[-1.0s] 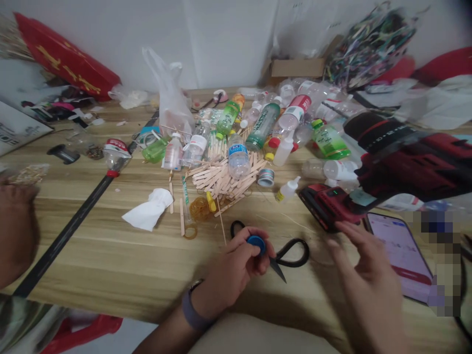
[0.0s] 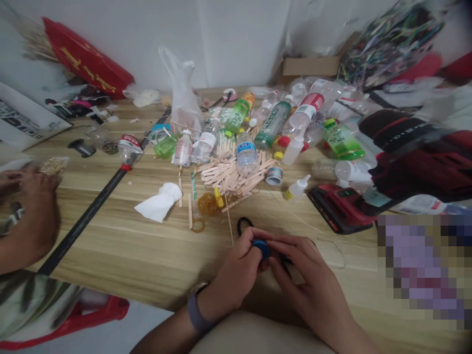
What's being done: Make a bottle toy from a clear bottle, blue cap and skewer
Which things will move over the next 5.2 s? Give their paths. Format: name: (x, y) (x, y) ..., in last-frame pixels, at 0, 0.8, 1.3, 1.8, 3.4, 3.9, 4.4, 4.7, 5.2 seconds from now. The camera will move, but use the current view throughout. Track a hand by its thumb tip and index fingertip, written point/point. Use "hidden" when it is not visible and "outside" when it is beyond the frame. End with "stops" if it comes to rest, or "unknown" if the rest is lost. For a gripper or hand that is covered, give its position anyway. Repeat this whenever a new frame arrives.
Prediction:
blue bottle cap: (260, 249) (264, 242) (266, 241) (267, 246) hidden hidden (284, 215) (280, 215) (285, 208)
left hand: (264, 251)/(270, 241) (262, 246)/(274, 235) (263, 249)/(276, 234) (268, 254)/(279, 234) (193, 194)/(193, 198) (263, 211)/(265, 201) (227, 134)/(222, 139) (233, 145)/(229, 140) unknown
right hand: (273, 256)/(265, 246) (272, 247)/(265, 242) (272, 244)/(265, 242) (276, 244)/(270, 245) (277, 246)/(270, 244) unknown

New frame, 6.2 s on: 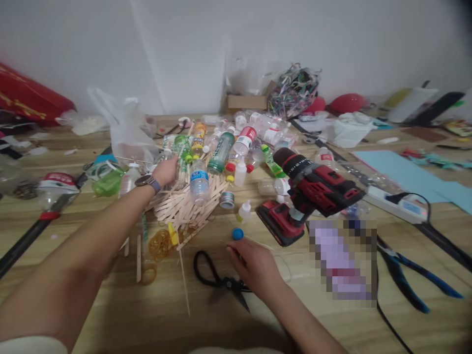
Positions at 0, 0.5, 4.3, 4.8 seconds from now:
wooden chopstick skewer: (179, 152) (163, 95) (182, 261) (117, 255)
clear green-printed chopstick wrapper: (179, 152) (163, 95) (200, 283) (211, 271)
left hand: (182, 168)/(181, 165) (161, 124)/(163, 122) (174, 242)/(186, 252) (101, 239)/(111, 242)

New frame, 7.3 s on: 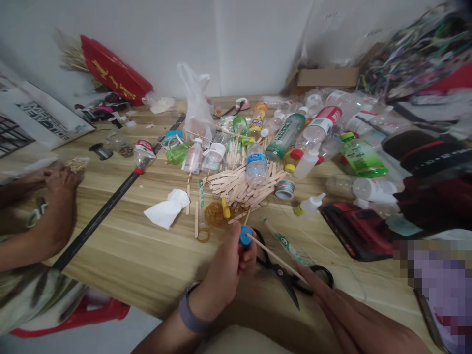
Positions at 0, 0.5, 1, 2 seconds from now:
blue bottle cap: (246, 235) (249, 234) (270, 257) (257, 276)
wooden chopstick skewer: hidden hidden (272, 265) (279, 292)
left hand: (241, 217)/(251, 240) (245, 229)/(257, 240) (263, 250)/(279, 257) (266, 275)/(260, 260)

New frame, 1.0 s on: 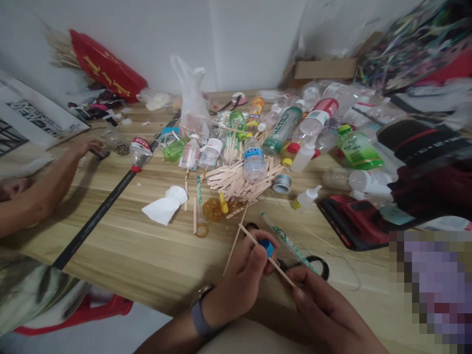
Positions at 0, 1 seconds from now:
blue bottle cap: (265, 249) (251, 266)
wooden chopstick skewer: (268, 257) (276, 282)
left hand: (259, 242)/(275, 249) (259, 264)/(255, 251)
right hand: (292, 281)/(284, 292) (296, 289)/(297, 319)

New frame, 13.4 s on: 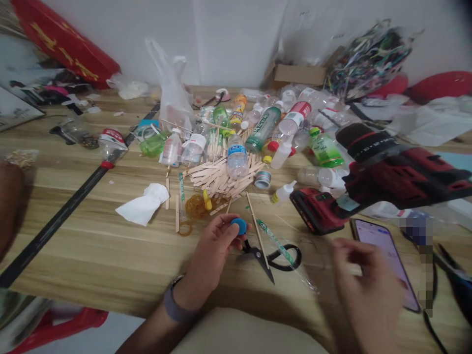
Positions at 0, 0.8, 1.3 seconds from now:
blue bottle cap: (239, 226) (228, 210) (231, 213)
left hand: (245, 222)/(239, 219) (225, 209)/(223, 210) (230, 211)/(225, 215)

